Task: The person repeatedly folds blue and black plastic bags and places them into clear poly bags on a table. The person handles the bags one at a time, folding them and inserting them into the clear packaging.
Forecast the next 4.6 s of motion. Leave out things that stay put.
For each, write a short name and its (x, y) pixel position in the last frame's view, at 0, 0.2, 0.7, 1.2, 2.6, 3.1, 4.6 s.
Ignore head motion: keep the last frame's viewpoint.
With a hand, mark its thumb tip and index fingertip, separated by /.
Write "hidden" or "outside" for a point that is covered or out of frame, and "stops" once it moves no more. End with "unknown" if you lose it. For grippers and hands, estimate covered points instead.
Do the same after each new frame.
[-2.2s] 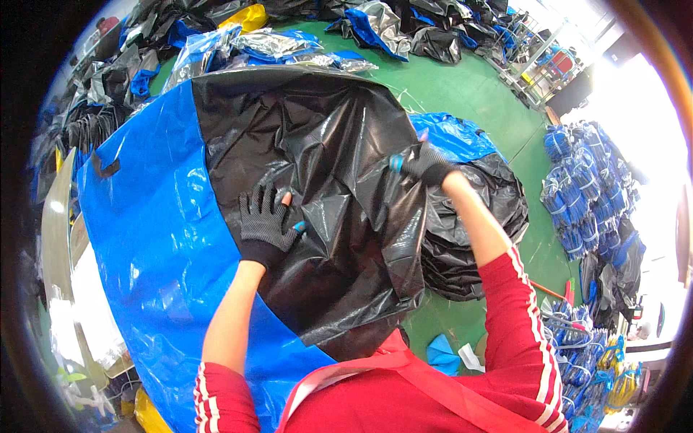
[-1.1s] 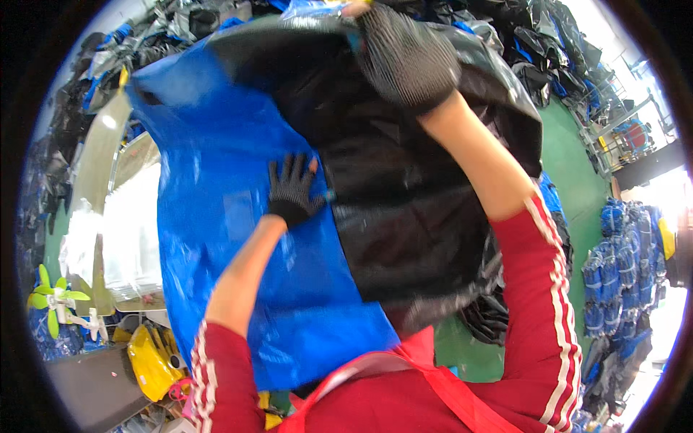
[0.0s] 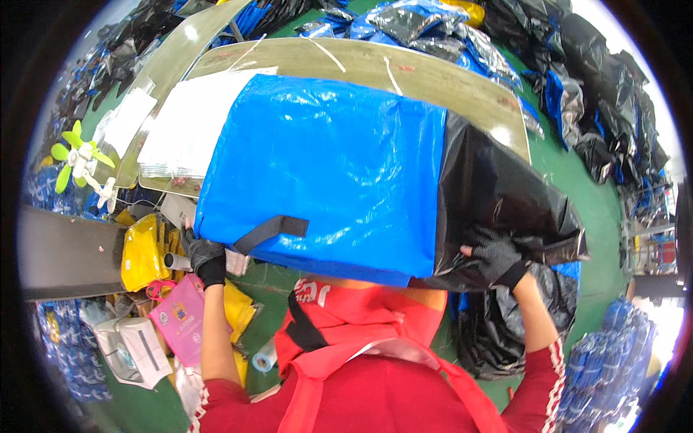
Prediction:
blue and black plastic bag: (374, 184) (374, 192) (415, 194) (415, 189) (466, 213) (451, 220) (352, 188)
left hand: (244, 234)/(236, 216) (199, 230)/(201, 226) (364, 240)/(378, 203) (361, 250)/(362, 241) (476, 245)/(504, 227) (486, 242)/(512, 228) (204, 198)/(202, 187)
right hand: (470, 267)/(463, 250) (469, 262)/(460, 247) (467, 256)/(457, 246) (455, 199)/(468, 170) (571, 229)/(578, 219) (489, 283)/(498, 270) (499, 214)/(503, 192)

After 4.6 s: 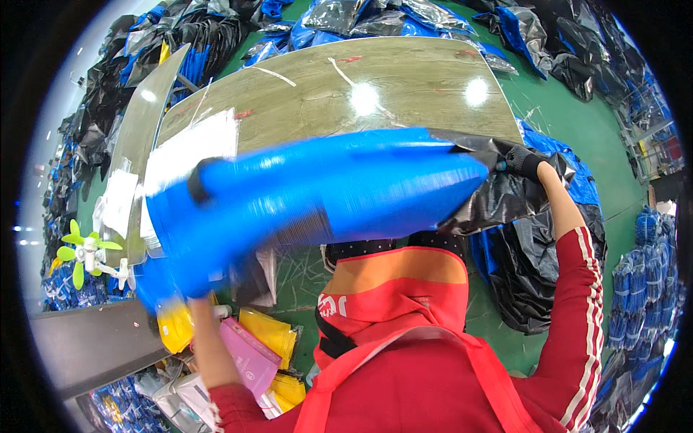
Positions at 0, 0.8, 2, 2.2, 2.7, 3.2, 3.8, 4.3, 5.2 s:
blue and black plastic bag: (341, 195) (384, 196) (420, 182) (412, 184) (371, 190) (363, 200) (354, 204) (355, 207) (417, 181)
left hand: (212, 250)/(207, 240) (215, 211)/(204, 209) (456, 210)/(452, 158) (466, 215)/(461, 159) (460, 233)/(463, 192) (376, 193)/(372, 160) (277, 198)/(266, 170) (235, 222)/(242, 217) (459, 165)/(459, 152)
right hand: (495, 169)/(492, 144) (493, 165)/(510, 164) (537, 174)/(544, 166) (536, 197)/(541, 195) (413, 220)/(419, 169) (366, 216)/(375, 167) (355, 212)/(346, 179) (317, 200)/(326, 162) (395, 221)/(377, 210)

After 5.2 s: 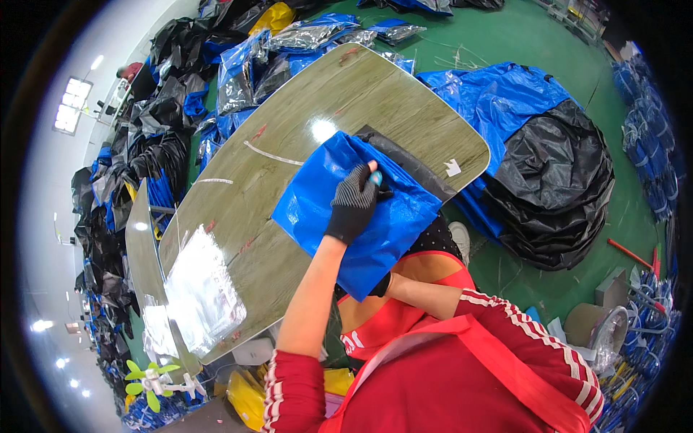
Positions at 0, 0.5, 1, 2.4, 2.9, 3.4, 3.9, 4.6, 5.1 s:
blue and black plastic bag: (357, 211) (358, 213) (371, 217) (384, 201) (398, 217) (395, 219) (334, 307) (344, 304) (359, 304)
clear poly bag: hidden hidden hidden (271, 250) (285, 247) (282, 249) (267, 250) (298, 208) (320, 210)
left hand: (382, 174)/(377, 161) (383, 187)/(375, 154) (372, 180)/(374, 156) (313, 254)/(301, 247) (309, 253)/(299, 248) (302, 250)/(296, 247) (285, 277)/(282, 274) (298, 285)/(283, 270) (298, 281)/(304, 280)
right hand: (364, 251)/(340, 254) (388, 189)/(397, 143) (417, 223)/(405, 198) (423, 167)/(420, 155) (419, 177)/(420, 172) (415, 175)/(415, 171) (368, 256)/(370, 239) (367, 242)/(373, 239) (400, 248)/(401, 248)

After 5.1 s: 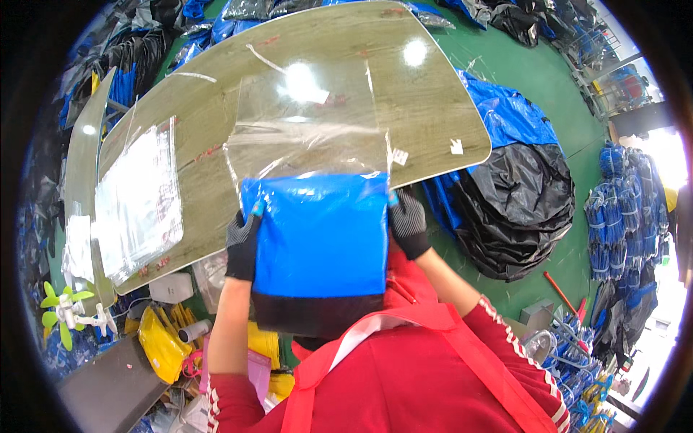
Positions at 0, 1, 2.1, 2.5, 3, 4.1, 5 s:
blue and black plastic bag: (321, 251) (352, 249) (353, 250) (351, 258) (335, 205) (337, 262) (290, 161)
clear poly bag: (311, 135) (336, 200) (343, 208) (342, 201) (312, 175) (324, 229) (254, 150)
left hand: (255, 209)/(258, 211) (308, 285)/(297, 258) (331, 320)/(313, 282) (305, 241)/(293, 219) (303, 278)/(298, 250) (280, 257)/(280, 240) (329, 225)/(337, 209)
right hand: (388, 201)/(383, 203) (399, 276)/(401, 240) (402, 296)/(402, 268) (396, 227)/(393, 204) (456, 248)/(420, 207) (391, 260)/(385, 234) (405, 290)/(401, 142)

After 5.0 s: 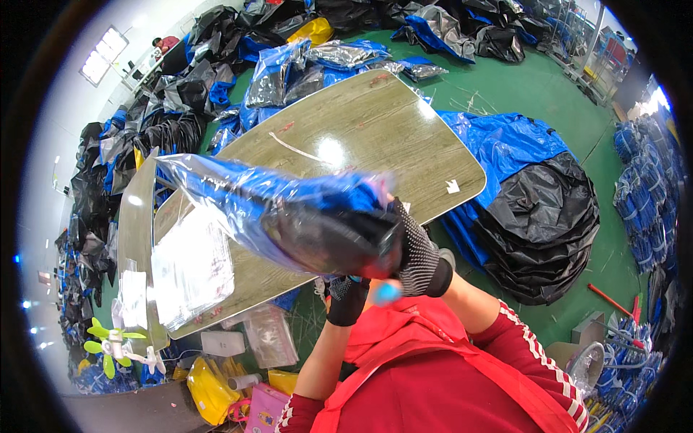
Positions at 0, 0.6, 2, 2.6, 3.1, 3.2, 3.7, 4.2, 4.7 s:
blue and black plastic bag: (309, 222) (329, 181) (355, 264) (360, 276) (356, 275) (359, 274) (352, 269) (356, 284) (321, 159)
clear poly bag: (281, 216) (329, 186) (346, 240) (354, 257) (351, 255) (354, 254) (350, 263) (353, 277) (314, 149)
left hand: (354, 274)/(360, 260) (292, 220)/(262, 189) (237, 178)/(245, 179) (286, 202)/(294, 200) (278, 202)/(289, 201) (273, 203)/(284, 204) (272, 249)/(282, 244) (295, 251)/(272, 238) (254, 150)/(265, 150)
right hand: (382, 295)/(370, 193) (408, 158)/(424, 117) (386, 125)/(386, 114) (309, 193)/(303, 190) (381, 88)/(385, 90) (436, 62)/(432, 69) (406, 203)/(397, 206) (388, 192)/(380, 177) (479, 217)/(484, 210)

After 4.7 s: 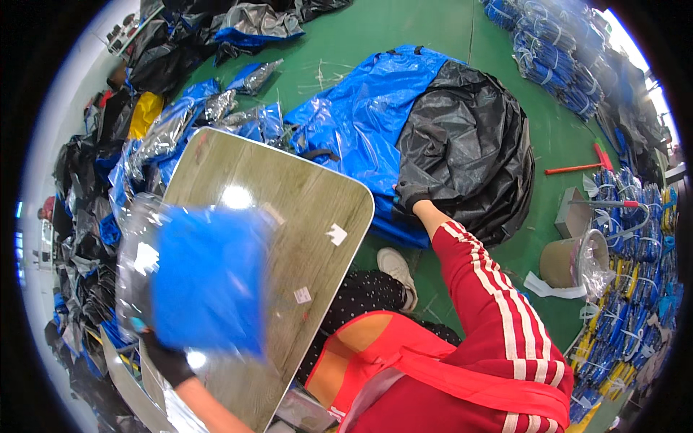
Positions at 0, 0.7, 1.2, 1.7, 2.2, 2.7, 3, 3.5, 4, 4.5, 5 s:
blue and black plastic bag: (417, 141) outside (293, 344) (291, 313) (287, 343) (285, 310) (223, 399) (222, 384) (217, 364) (222, 362) (230, 381)
left hand: (153, 329)/(161, 317) (137, 387)/(120, 369) outside (302, 427)/(289, 430) outside (196, 321)/(201, 319) (170, 401)/(166, 396) (201, 420)/(199, 420) (206, 414)/(206, 416) (217, 376)/(196, 369) (263, 333)/(216, 314)
right hand: (395, 195)/(396, 183) (405, 381)/(371, 371) (389, 178)/(407, 143) (376, 151)/(400, 150) (402, 136)/(406, 130) (401, 153)/(405, 150) (308, 178)/(324, 158) (264, 195)/(276, 184) (260, 169)/(279, 145) (333, 207)/(362, 196) (247, 191)/(232, 118)

